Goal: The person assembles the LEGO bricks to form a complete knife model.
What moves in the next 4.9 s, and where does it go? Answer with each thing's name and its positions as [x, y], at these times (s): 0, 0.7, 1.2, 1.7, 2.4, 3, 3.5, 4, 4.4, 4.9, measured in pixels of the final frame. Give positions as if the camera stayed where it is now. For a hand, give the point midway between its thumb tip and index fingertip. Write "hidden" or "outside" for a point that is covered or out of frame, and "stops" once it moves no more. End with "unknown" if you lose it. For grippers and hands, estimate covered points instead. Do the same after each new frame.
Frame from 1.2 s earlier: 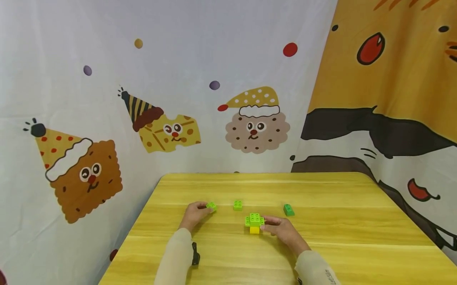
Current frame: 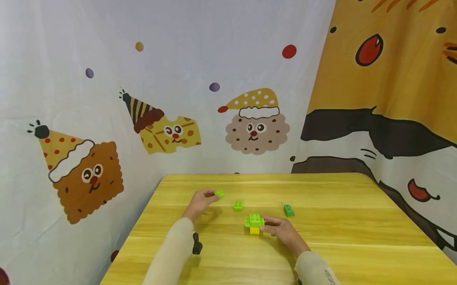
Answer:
light green square brick: [219, 194] [229, 190] [239, 190] [246, 193] [250, 201] [253, 207] [253, 211] stops
left hand: [220, 195] [230, 191] [240, 192] [247, 194] [252, 201] [254, 208] [254, 212] stops

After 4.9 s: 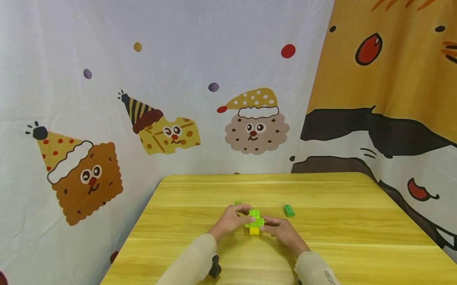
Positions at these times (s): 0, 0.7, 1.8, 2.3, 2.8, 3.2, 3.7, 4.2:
left hand: [256, 214] [256, 215] [256, 216] [251, 209] [241, 201] [237, 201] stops

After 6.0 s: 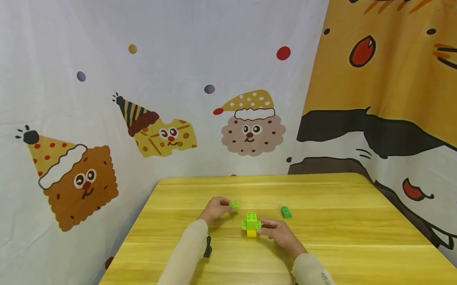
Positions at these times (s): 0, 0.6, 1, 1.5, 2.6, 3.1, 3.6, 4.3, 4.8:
light green square brick: [233, 206] [235, 203] [236, 202] [239, 203] [241, 204] [243, 206] [245, 207] [249, 210] [251, 211]
left hand: [235, 207] [235, 203] [237, 202] [239, 203] [242, 206] [243, 208] [246, 209] [250, 211] [251, 213]

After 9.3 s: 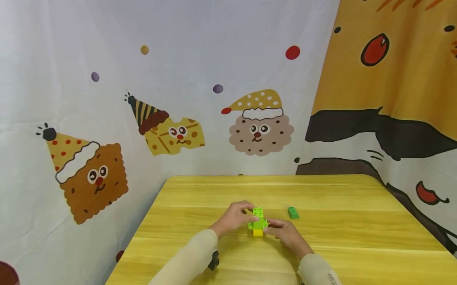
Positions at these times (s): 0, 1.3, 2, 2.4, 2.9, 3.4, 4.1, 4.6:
left hand: [261, 216] [251, 216] [252, 226] stops
right hand: [265, 226] [265, 227] [265, 226] [266, 226] [269, 222] [288, 205] [298, 210] [295, 211]

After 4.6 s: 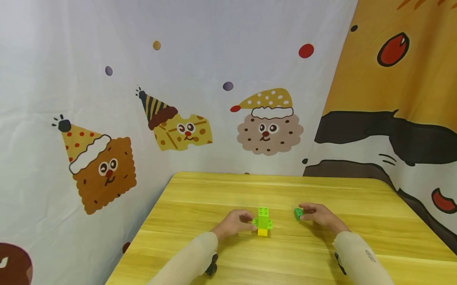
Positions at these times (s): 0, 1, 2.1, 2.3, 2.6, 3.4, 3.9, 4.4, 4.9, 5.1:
dark green sloped brick: [298, 214] [299, 214] [280, 201] [277, 201] [274, 201] [264, 205] stops
right hand: [301, 212] [302, 213] [282, 202] [279, 201] [275, 202] [265, 207] [264, 208] stops

